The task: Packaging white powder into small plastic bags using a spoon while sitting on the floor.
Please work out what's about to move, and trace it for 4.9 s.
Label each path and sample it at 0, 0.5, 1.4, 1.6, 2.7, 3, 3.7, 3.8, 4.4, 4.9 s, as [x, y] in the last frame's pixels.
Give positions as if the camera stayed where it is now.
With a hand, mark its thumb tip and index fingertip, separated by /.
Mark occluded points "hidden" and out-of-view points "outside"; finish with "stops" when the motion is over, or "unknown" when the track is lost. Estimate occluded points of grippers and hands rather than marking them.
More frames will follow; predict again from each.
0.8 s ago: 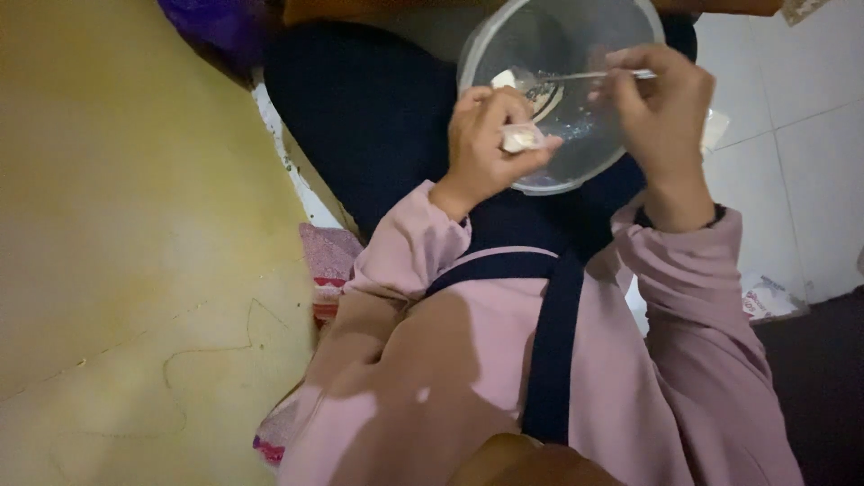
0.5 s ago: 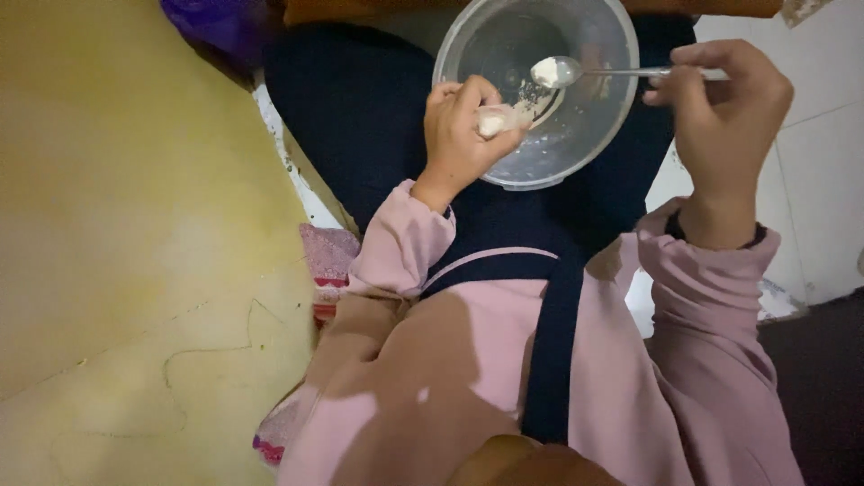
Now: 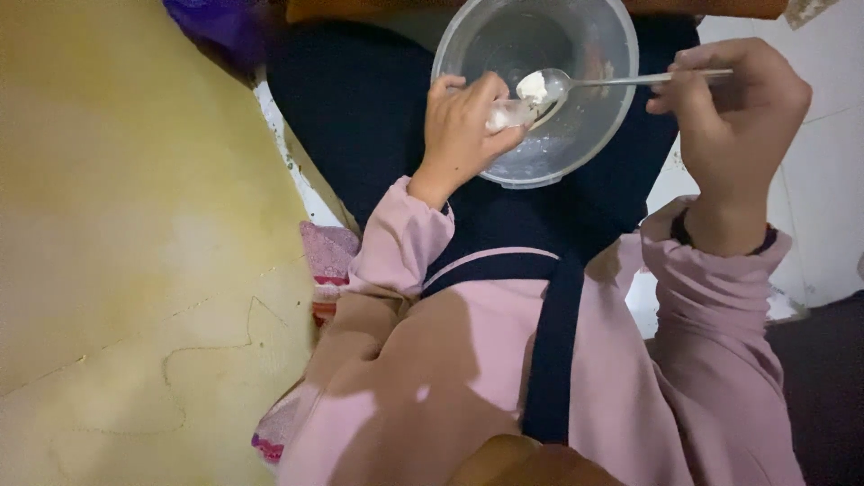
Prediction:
metal spoon: [618, 82] [610, 92] [630, 128] [603, 65] [565, 91] [558, 96] [560, 95] [557, 95] [542, 85] [580, 55]
small plastic bag of white powder: [508, 116] [506, 118] [504, 108] [513, 109] [529, 147] [524, 150] [526, 149] [531, 154] [532, 150] [493, 113]
clear round plastic tub: [535, 85] [535, 86] [537, 85] [545, 85] [568, 82] [570, 86] [572, 85] [567, 82] [563, 84] [536, 77]
left hand: [517, 119]/[502, 102] [520, 129]/[506, 106] [528, 109]/[509, 95] [539, 107]/[512, 92] [573, 159]/[537, 131] [565, 161]/[530, 138] [567, 159]/[530, 137] [570, 156]/[532, 139] [566, 145]/[533, 138] [518, 112]/[491, 102]
right hand: [679, 66]/[683, 54] [661, 75]/[669, 62] [650, 102]/[636, 111] [633, 93]/[619, 67] [607, 79]/[596, 65] [584, 72]/[578, 64] [615, 87]/[602, 64] [597, 88]/[589, 78] [555, 95]/[543, 87] [639, 49]/[631, 28]

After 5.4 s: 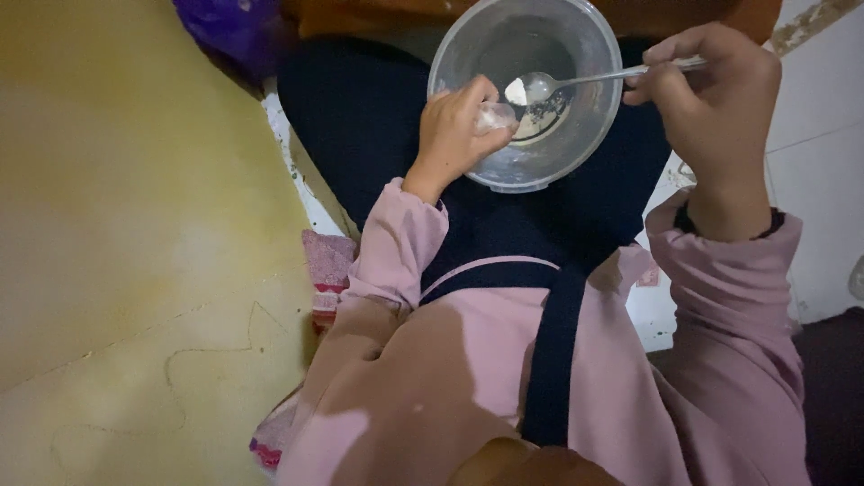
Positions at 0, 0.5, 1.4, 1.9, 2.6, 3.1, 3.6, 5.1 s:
metal spoon: [599, 77] [580, 88] [594, 92] [527, 132] [518, 128] stops
small plastic bag of white powder: [494, 117] [491, 115] [484, 106] [487, 105] [504, 97] [525, 82] [520, 88] [519, 86]
left hand: [508, 125]/[493, 105] [509, 126]/[491, 104] [503, 112]/[485, 99] [513, 113]/[484, 96] [525, 111]/[504, 83] [509, 90]/[513, 78] [505, 82]/[511, 78] [505, 81]/[505, 77]
right hand: [654, 63]/[657, 52] [617, 83]/[622, 72] [621, 97]/[615, 67] [547, 111]/[548, 120] [526, 94]/[528, 90] [542, 68]/[545, 65] [536, 80]/[538, 56] [543, 76]/[555, 51]

